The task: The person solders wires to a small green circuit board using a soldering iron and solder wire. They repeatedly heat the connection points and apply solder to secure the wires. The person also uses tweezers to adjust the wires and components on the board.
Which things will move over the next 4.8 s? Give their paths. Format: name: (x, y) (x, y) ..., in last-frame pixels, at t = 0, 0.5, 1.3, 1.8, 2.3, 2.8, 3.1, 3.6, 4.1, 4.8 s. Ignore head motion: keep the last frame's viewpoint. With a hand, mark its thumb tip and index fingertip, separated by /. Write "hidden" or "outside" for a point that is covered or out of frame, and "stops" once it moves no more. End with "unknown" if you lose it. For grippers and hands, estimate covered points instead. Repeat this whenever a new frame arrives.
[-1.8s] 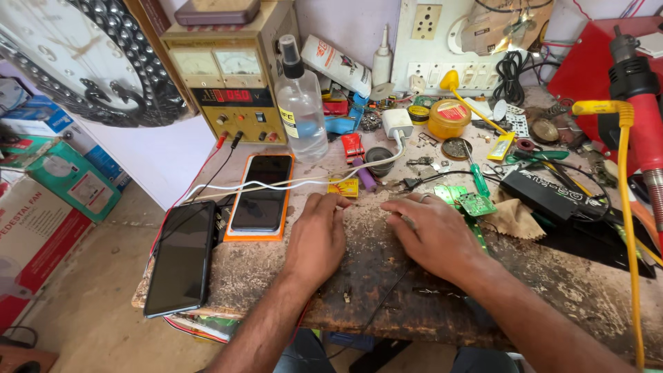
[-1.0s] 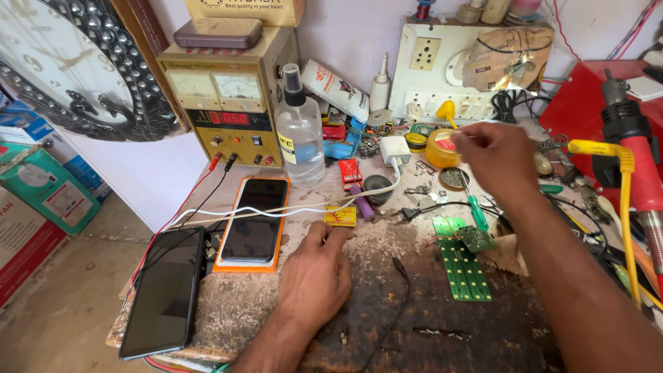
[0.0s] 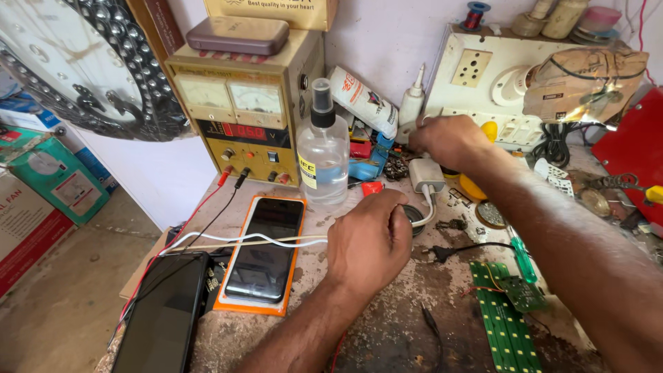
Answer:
small green charger circuit board: hidden (427, 196) (491, 249) (502, 239) (509, 232) (502, 243) (504, 253) (506, 261) (500, 231) (498, 242)
yellow soldering iron: (655, 194) (655, 194) (655, 194) (655, 194) (655, 194) (655, 194) (655, 194) (655, 194) (655, 194) outside
left hand: (398, 212)/(400, 199) (430, 211)/(408, 169) (493, 274)/(489, 230) (517, 287)/(502, 196) (526, 271)/(521, 199) (491, 253)/(495, 222) (488, 255)/(496, 236) (489, 259)/(497, 245) (483, 236)/(496, 214) (488, 242)/(487, 228)
right hand: (423, 147)/(414, 146) (445, 187)/(438, 187) (513, 268)/(506, 231) (527, 260)/(523, 211) (531, 255)/(528, 208) (501, 276)/(506, 224) (501, 278)/(501, 228) (509, 285)/(499, 235) (632, 229)/(649, 200) outside

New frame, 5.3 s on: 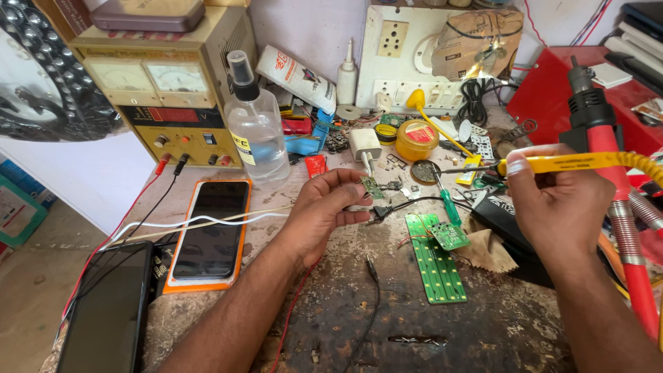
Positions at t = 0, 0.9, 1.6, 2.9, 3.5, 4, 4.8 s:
small green charger circuit board: (372, 188) (369, 192) (378, 193) (378, 189) (380, 186) (389, 186) (396, 185)
yellow soldering iron: (528, 165) (490, 170) (534, 203) (523, 198) (523, 201) (529, 208) (533, 211)
left hand: (358, 189)/(363, 180) (363, 195)/(366, 178) (364, 205)/(380, 171) (369, 200)/(377, 167) (367, 196)/(376, 164) (377, 195)/(387, 162) (386, 196)/(396, 164)
right hand: (516, 156)/(518, 161) (474, 168)/(482, 164) (567, 194)/(536, 206) (558, 193)/(523, 201) (552, 194)/(527, 206) (554, 200)/(549, 216) (555, 205)/(549, 223)

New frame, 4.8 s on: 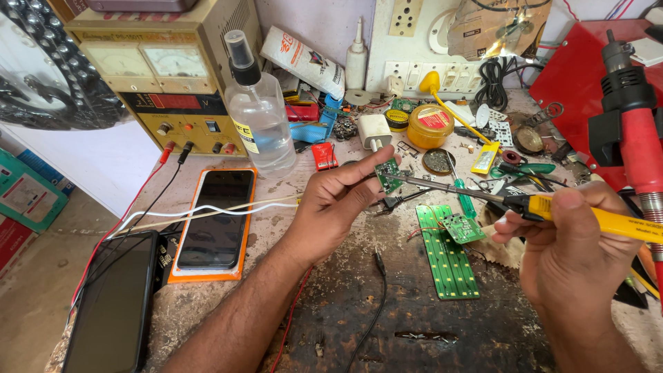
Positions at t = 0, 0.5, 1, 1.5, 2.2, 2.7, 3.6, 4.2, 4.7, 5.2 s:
small green charger circuit board: (388, 175) (388, 177) (394, 177) (447, 217) (447, 219) (446, 225) (398, 182) (398, 177) (395, 188) (399, 189)
yellow soldering iron: (541, 207) (530, 216) (546, 212) (498, 199) (498, 208) (490, 212) (593, 201) (608, 198) (610, 239) (586, 251)
left hand: (377, 187)/(388, 152) (376, 185)/(391, 152) (380, 191)/(402, 149) (437, 224)/(434, 198) (434, 229)/(434, 222) (433, 230)/(438, 208) (394, 187)/(394, 172) (387, 187)/(389, 170) (374, 198)/(379, 177) (377, 197)/(384, 176)
right hand: (567, 199)/(559, 220) (553, 207)/(546, 219) (580, 209)/(566, 218) (450, 237)/(481, 213) (446, 243)/(476, 226) (441, 243)/(470, 222) (632, 208)/(585, 205) (641, 212)/(590, 206) (631, 254)/(584, 233) (629, 269)/(580, 241)

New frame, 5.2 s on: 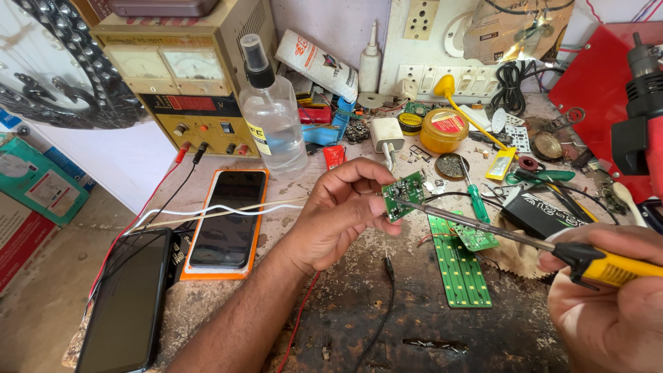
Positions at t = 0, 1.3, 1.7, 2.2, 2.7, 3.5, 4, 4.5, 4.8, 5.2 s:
small green charger circuit board: (404, 196) (408, 197) (414, 208) (408, 191) (457, 224) (466, 248) (466, 240) (423, 194) (406, 189) (409, 194)
yellow soldering iron: (604, 267) (594, 246) (596, 250) (580, 254) (513, 222) (524, 233) (514, 239) (590, 252) (640, 265) (621, 259)
left hand: (380, 204)/(389, 182) (383, 204)/(395, 185) (389, 214)/(403, 196) (380, 195)/(394, 181) (434, 228)/(451, 205) (445, 252)/(452, 245) (443, 248)/(443, 236) (402, 197)/(404, 198) (390, 193)/(391, 194) (387, 191)/(392, 192)
right hand: (651, 289)/(598, 256) (636, 257)/(588, 243) (632, 257)/(588, 247) (601, 263)/(579, 238) (451, 259)/(499, 226) (470, 276)/(515, 243) (456, 261)/(495, 243) (546, 267)/(576, 237) (644, 272)/(603, 257) (646, 268)/(621, 265)

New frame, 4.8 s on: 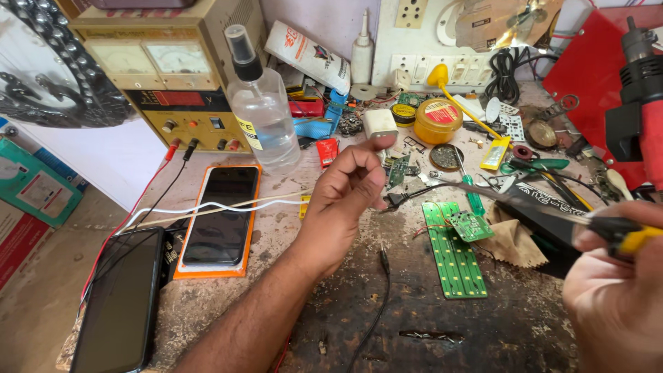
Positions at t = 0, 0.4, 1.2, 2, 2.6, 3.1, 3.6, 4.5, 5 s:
small green charger circuit board: (397, 171) (400, 175) (400, 186) (402, 192) (402, 209) (394, 198) (383, 187) hidden hidden
yellow soldering iron: (630, 238) (611, 234) (595, 236) (599, 223) (592, 216) (589, 225) (563, 231) (554, 203) (487, 223)
left hand: (381, 176)/(381, 177) (377, 173)/(382, 174) (374, 174)/(384, 176) (377, 182)/(386, 178) (375, 189)/(390, 187) (373, 186)/(382, 178) (367, 178)/(373, 174) (385, 197)/(384, 185) (424, 240)/(421, 222)
right hand: (634, 244)/(594, 232) (636, 242)/(612, 240) (604, 248)/(613, 240) (613, 231)/(606, 232) (616, 215)/(602, 221) (601, 234)/(602, 231) (575, 238)/(588, 232) (571, 229)/(574, 191) (443, 256)/(474, 234)

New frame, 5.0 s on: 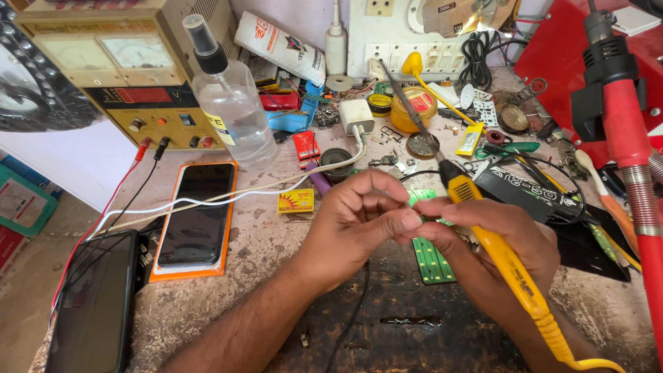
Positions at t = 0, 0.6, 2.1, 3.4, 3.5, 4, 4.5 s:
yellow soldering iron: (466, 194) (482, 188) (489, 178) (525, 175) (524, 175) (511, 177) (522, 175)
left hand: (409, 215)/(405, 199) (416, 223)/(418, 210) (397, 207)/(398, 203) (404, 209)/(408, 205) (409, 209)/(412, 205) (415, 234)/(419, 227) (424, 233)/(427, 225)
right hand: (427, 229)/(454, 205) (433, 220)/(458, 199) (446, 233)/(475, 181) (443, 234)/(511, 181) (456, 228)/(512, 184) (477, 208)/(508, 183) (473, 216)/(522, 183)

